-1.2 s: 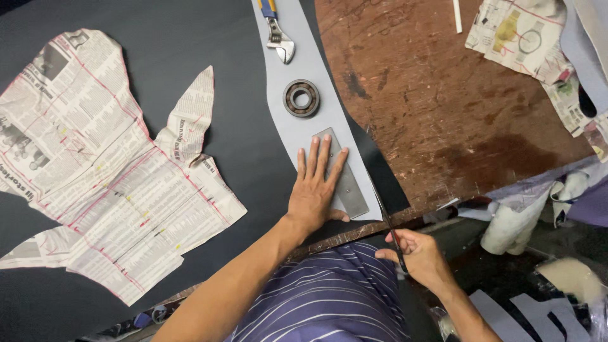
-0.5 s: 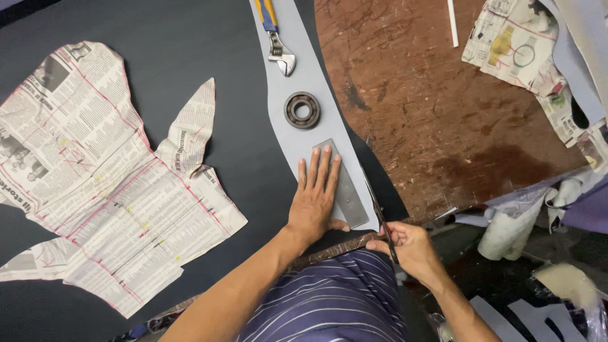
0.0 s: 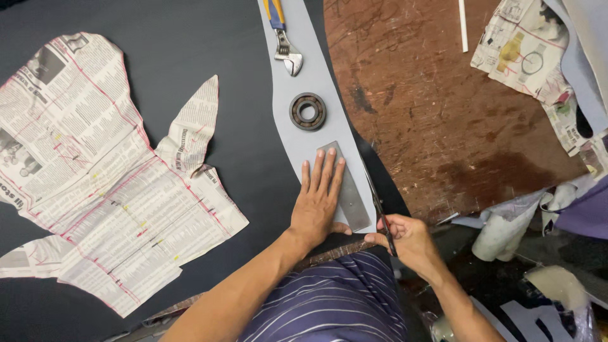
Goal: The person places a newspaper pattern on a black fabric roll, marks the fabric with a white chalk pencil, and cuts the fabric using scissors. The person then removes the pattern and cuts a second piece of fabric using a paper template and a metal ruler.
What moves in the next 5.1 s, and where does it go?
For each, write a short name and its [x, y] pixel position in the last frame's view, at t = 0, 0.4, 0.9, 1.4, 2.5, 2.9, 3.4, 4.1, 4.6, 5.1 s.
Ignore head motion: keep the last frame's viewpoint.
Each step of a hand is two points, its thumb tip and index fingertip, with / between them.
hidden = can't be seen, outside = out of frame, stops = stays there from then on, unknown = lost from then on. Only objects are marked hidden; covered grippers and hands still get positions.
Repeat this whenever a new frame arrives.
black scissors: [377, 204] [374, 194] [373, 184] [371, 174] [364, 149] [360, 134] [354, 122] [343, 89] [335, 59] [327, 35]
adjustable wrench with blue and yellow handle: [280, 30] [280, 30] [280, 30] [280, 30] [280, 30] [286, 27] [292, 41] [295, 49] stops
left hand: [348, 236]/[339, 160] [348, 236]/[339, 159] [349, 235]/[340, 160] [352, 236]/[343, 163] [295, 118]/[296, 97] [300, 38]/outside [307, 39]/outside [289, 20]/outside [290, 20]/outside [290, 17]/outside
right hand: [367, 238]/[377, 233] [363, 227]/[373, 223] [362, 218]/[370, 210] [359, 208]/[368, 200] [353, 183]/[362, 175] [349, 170]/[357, 162] [344, 155]/[351, 149] [331, 124]/[339, 119] [325, 99]/[333, 96] [320, 75]/[328, 72]

